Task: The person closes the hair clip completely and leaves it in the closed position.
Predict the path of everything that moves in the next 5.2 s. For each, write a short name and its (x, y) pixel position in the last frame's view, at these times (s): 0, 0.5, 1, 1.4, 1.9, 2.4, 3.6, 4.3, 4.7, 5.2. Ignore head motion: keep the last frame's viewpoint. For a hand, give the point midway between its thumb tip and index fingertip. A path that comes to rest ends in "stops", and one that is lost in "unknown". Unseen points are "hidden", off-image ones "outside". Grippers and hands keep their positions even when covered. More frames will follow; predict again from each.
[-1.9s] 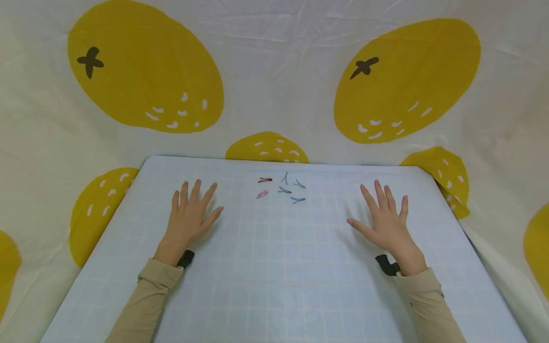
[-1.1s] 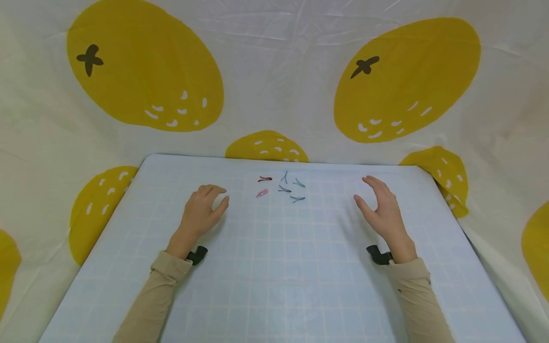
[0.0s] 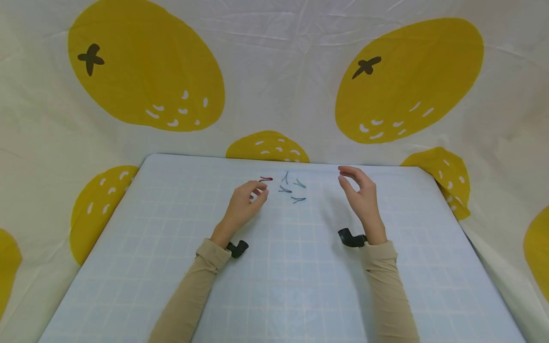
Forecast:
left hand: (265, 191) (286, 195) (290, 197) (292, 200) (293, 201) (294, 200) (294, 203) (294, 199) (291, 198) (288, 198)
right hand: (341, 172) (324, 176) (318, 183) (312, 189) (307, 197) (306, 199) (306, 201) (305, 198) (304, 197) (300, 198)

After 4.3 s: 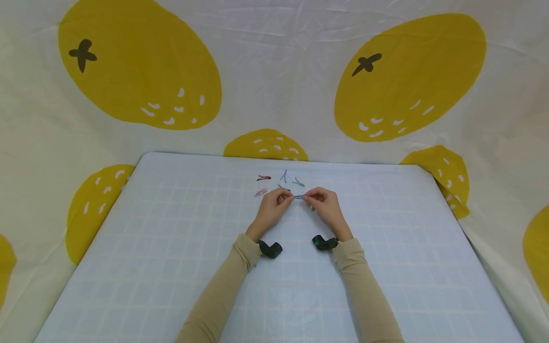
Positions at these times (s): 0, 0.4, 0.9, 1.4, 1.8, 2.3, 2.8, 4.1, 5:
blue snap hair clip: (298, 197) (296, 196) (293, 197) (287, 199) (280, 203) (271, 212) (268, 216) stops
left hand: (292, 198) (290, 197) (286, 198) (280, 199) (273, 205) (264, 214) (262, 217) (262, 219) (261, 222)
right hand: (304, 197) (303, 197) (299, 197) (293, 198) (285, 204) (275, 215) (273, 219) stops

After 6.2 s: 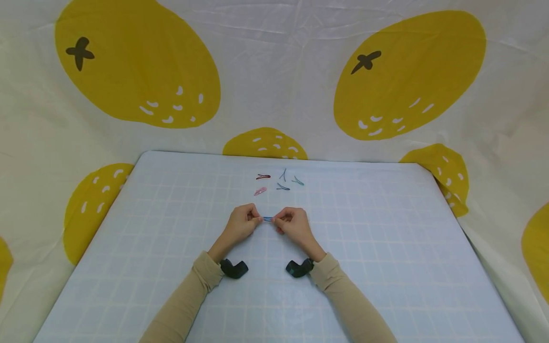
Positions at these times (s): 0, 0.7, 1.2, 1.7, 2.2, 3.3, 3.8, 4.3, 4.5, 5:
blue snap hair clip: (268, 219) (268, 217) (268, 216) (268, 212) (268, 210) (265, 204) stops
left hand: (259, 221) (259, 221) (260, 218) (261, 215) (261, 212) (257, 204) stops
right hand: (272, 222) (272, 221) (272, 219) (273, 215) (273, 214) (270, 205) stops

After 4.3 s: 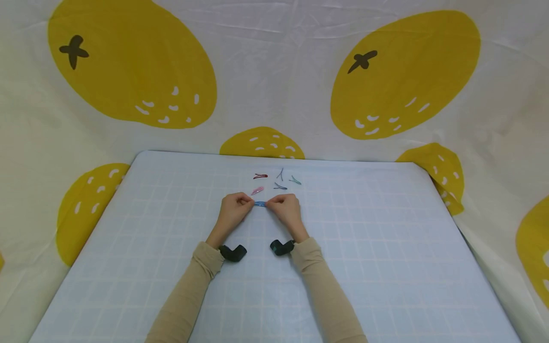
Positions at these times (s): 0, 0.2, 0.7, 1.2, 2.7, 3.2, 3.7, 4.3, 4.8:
left hand: (251, 204) (251, 204) (251, 204) (251, 204) (256, 195) (270, 185) (275, 184) stops
right hand: (266, 205) (266, 205) (265, 205) (265, 205) (271, 193) (283, 183) (287, 186) (285, 190) (285, 191)

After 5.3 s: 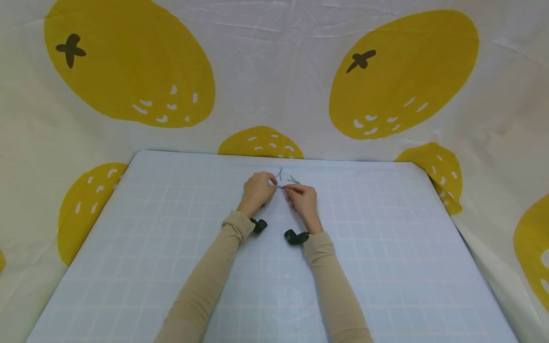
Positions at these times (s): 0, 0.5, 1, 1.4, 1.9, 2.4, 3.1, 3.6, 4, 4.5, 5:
blue snap hair clip: (280, 187) (280, 185) (279, 181) (277, 182) (272, 194) (265, 211) (263, 221) stops
left hand: (274, 187) (276, 185) (273, 181) (270, 182) (264, 193) (258, 211) (256, 223) stops
right hand: (284, 188) (286, 185) (285, 181) (282, 182) (278, 194) (270, 212) (267, 223) (268, 224) stops

